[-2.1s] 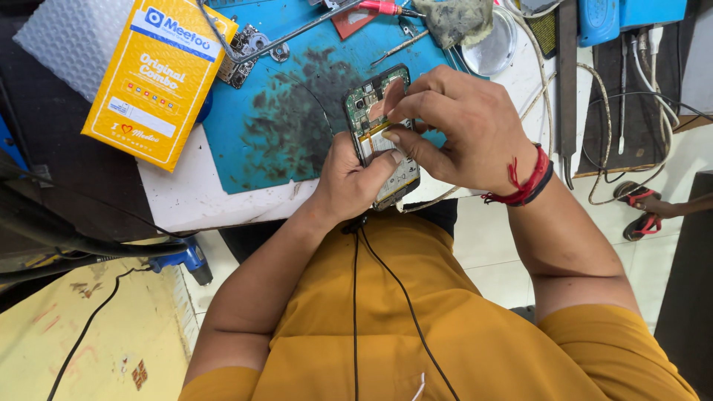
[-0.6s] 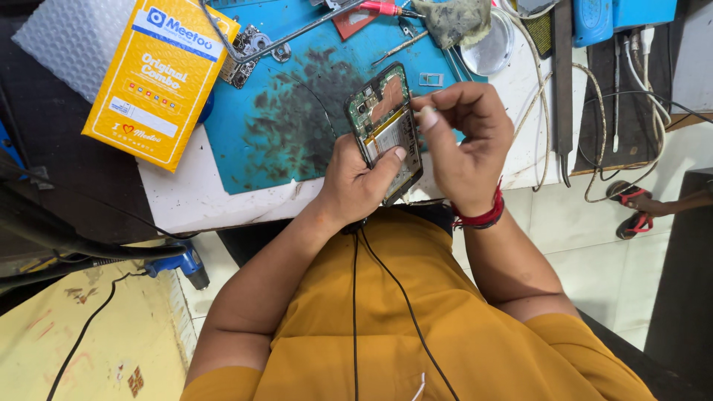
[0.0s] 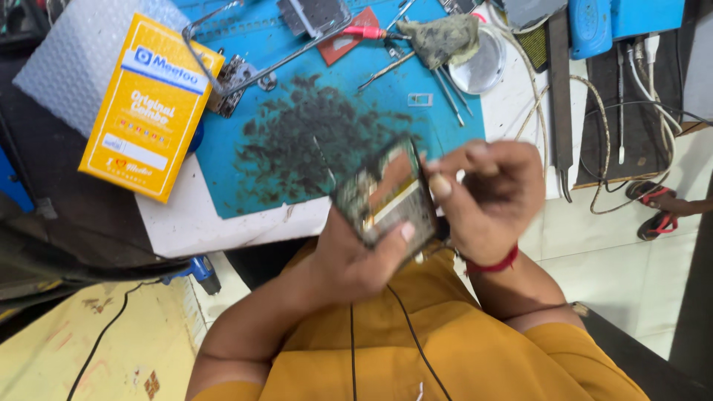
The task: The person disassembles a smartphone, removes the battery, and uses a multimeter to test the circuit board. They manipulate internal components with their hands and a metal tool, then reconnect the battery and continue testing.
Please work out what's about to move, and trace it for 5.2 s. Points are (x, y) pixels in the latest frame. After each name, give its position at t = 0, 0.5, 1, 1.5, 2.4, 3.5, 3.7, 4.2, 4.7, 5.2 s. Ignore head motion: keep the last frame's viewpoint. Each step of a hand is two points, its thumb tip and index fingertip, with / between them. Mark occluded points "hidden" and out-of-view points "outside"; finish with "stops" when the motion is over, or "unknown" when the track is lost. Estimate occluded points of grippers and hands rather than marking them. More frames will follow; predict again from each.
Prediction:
opened smartphone: (390, 200) (393, 220) (396, 242) (399, 267) (362, 168) (346, 136) (367, 144) (364, 147) (363, 143) (369, 140)
white charging cable: (528, 117) (512, 135) (506, 156) (511, 140) (497, 154) (517, 177) (534, 173) (516, 192) stops
left hand: (402, 229)/(410, 172) (430, 295)/(471, 268) (443, 301)/(484, 292) (419, 249)/(447, 204) (376, 184)/(385, 169) (348, 177)/(359, 111) (370, 200)/(369, 154) (323, 170)/(319, 138) (310, 153)/(324, 128) (326, 139)/(327, 133)
right hand: (440, 181)/(479, 162) (502, 264)/(553, 272) (550, 371)/(537, 366) (464, 263)/(508, 248) (368, 138)/(378, 98) (380, 196)/(379, 139) (411, 183)/(392, 139) (404, 166)/(394, 150) (400, 163)/(397, 150) (392, 163)/(394, 146)

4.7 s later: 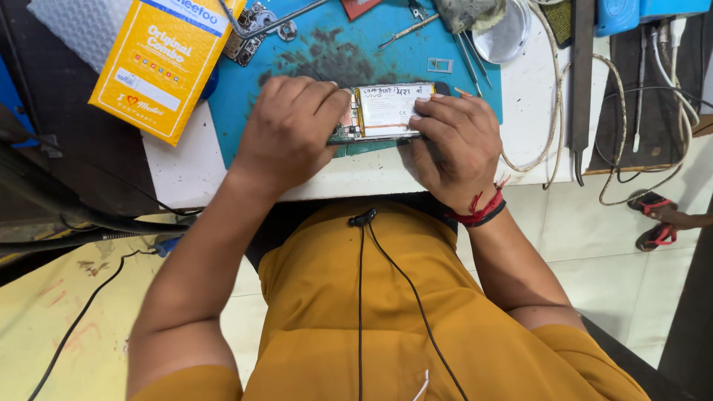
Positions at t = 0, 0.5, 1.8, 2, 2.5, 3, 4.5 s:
opened smartphone: (381, 113) (387, 110) (391, 114) (386, 113) (397, 78) (396, 80) (377, 108)
white charging cable: (529, 166) (529, 166) (529, 166) (529, 166) (552, 157) (552, 161) (521, 169)
left hand: (327, 120)/(343, 94) (345, 106)/(346, 100) (349, 120)/(357, 96) (341, 120)/(349, 103) (352, 96)/(346, 76) (352, 95)/(345, 74) (350, 145)/(335, 105)
right hand: (416, 136)/(415, 121) (408, 136)/(413, 117) (403, 140)/(406, 122) (406, 137)/(423, 112) (407, 156)/(414, 146) (393, 158)/(399, 150) (392, 142)/(396, 132)

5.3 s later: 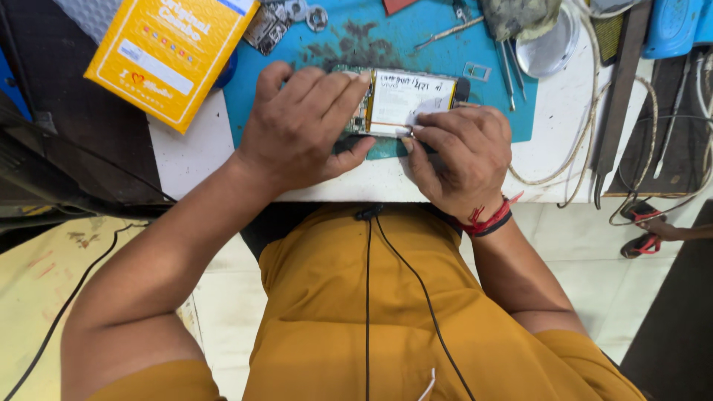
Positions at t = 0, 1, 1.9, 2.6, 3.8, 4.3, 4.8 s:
opened smartphone: (401, 104) (393, 108) (394, 101) (400, 116) (352, 123) (366, 91) (377, 103)
yellow Meetoo box: (173, 33) (173, 33) (173, 33) (173, 33) (173, 33) (173, 33) outside
left hand: (363, 141)/(357, 84) (377, 151)/(350, 83) (365, 133)/(351, 75) (370, 130)/(357, 85) (330, 141)/(307, 64) (334, 112)/(298, 41) (244, 28)/(244, 10)

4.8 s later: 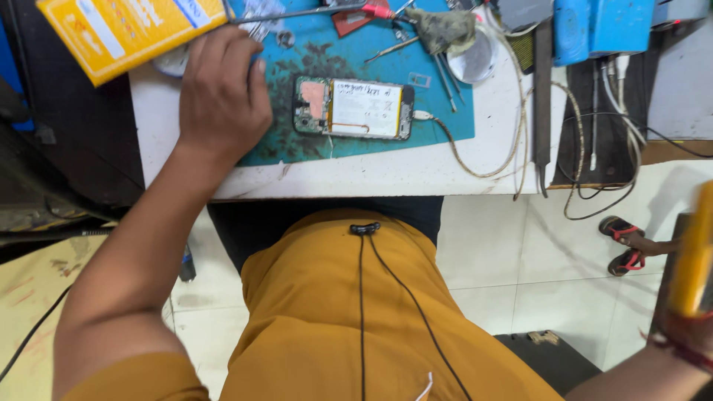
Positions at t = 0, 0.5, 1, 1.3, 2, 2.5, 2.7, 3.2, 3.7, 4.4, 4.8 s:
yellow and black multimeter: hidden (329, 196) (132, 106) (152, 112) (160, 116) (159, 117) (158, 119) (163, 120) (166, 115) stops
yellow Meetoo box: (128, 25) (142, 45) hidden hidden hidden hidden hidden hidden hidden hidden hidden
red multimeter lead: hidden (406, 266) (267, 216) (286, 211) (327, 216) (330, 214) (331, 217) (322, 215) stops
black multimeter lead: hidden (436, 259) (277, 209) (285, 184) (341, 184) (344, 183) (345, 187) (336, 184) stops
left hand: (255, 65)/(256, 52) (152, 129)/(165, 110) (209, 174)/(140, 143) (189, 151)/(151, 131) (152, 139)/(157, 130) (161, 139)/(154, 133) (167, 143)/(154, 135) (154, 143)/(156, 133) (160, 141)/(162, 133) (162, 140)/(166, 133) (167, 142)/(171, 131)

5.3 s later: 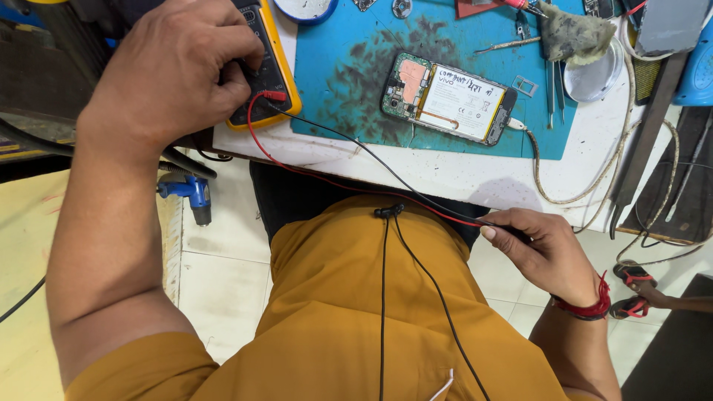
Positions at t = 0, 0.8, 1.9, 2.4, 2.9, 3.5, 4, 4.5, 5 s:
yellow and black multimeter: (245, 47) (237, 50) (212, 46) stops
metal tweezers: (556, 91) (556, 91) (556, 91) (556, 91) (556, 91) (556, 91) (556, 91) (556, 92) (608, 129)
red multimeter lead: (359, 189) (352, 187) (290, 197) (290, 180) (291, 180) (297, 186) (304, 179) stops
black multimeter lead: (382, 164) (378, 167) (336, 178) (458, 161) (337, 165) (431, 309) (441, 314) stops
left hand: (235, 76)/(243, 63) (230, 81)/(237, 60) (432, 215)/(437, 202) (395, 167)/(412, 177) (407, 174)/(425, 185) (450, 177)/(450, 176) (454, 191)/(443, 192) (457, 196)/(448, 194) (466, 201)/(457, 196)
right hand: (487, 234)/(483, 223) (485, 236)/(481, 225) (462, 203)/(459, 187) (522, 163)/(524, 152) (640, 195)/(605, 157) (424, 191)/(458, 136) (526, 129)/(542, 108) (547, 117)/(564, 106) (582, 153)/(570, 140)

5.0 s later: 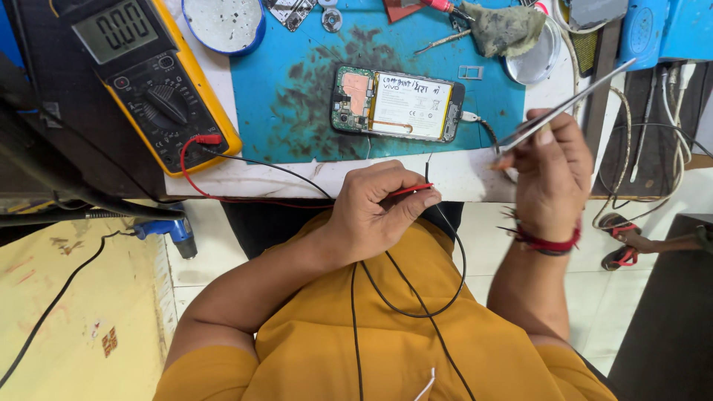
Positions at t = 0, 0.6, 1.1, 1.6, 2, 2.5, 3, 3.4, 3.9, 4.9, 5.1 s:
metal tweezers: (566, 105) (493, 133) (441, 154) (502, 124) (483, 123) (480, 119) (478, 118) (473, 119) (441, 118) (422, 125) (423, 126)
red multimeter lead: (267, 204) (268, 202) (266, 203) (229, 214) (227, 212) (229, 207) (230, 206) (228, 207) (226, 202) (220, 203) (221, 204)
black multimeter lead: (423, 316) (425, 316) (423, 315) (428, 303) (416, 298) (415, 295) (414, 294) (414, 294) (408, 288) stops
left hand: (434, 198)/(426, 193) (435, 201)/(425, 195) (434, 198)/(425, 190) (339, 131)/(344, 122) (334, 107)/(340, 86) (333, 115)/(344, 85) (333, 115)/(345, 84) (336, 113)/(346, 83) (336, 114)/(345, 84) (334, 119)/(342, 86) (334, 120)/(342, 87)
right hand: (549, 129)/(536, 116) (486, 127)/(485, 112) (443, 160)/(440, 139) (491, 126)/(504, 111) (456, 118)/(475, 108) (451, 118)/(469, 110) (448, 118)/(467, 109) (444, 118)/(463, 108) (411, 116)/(427, 108) (401, 119)/(415, 115) (400, 119)/(415, 115)

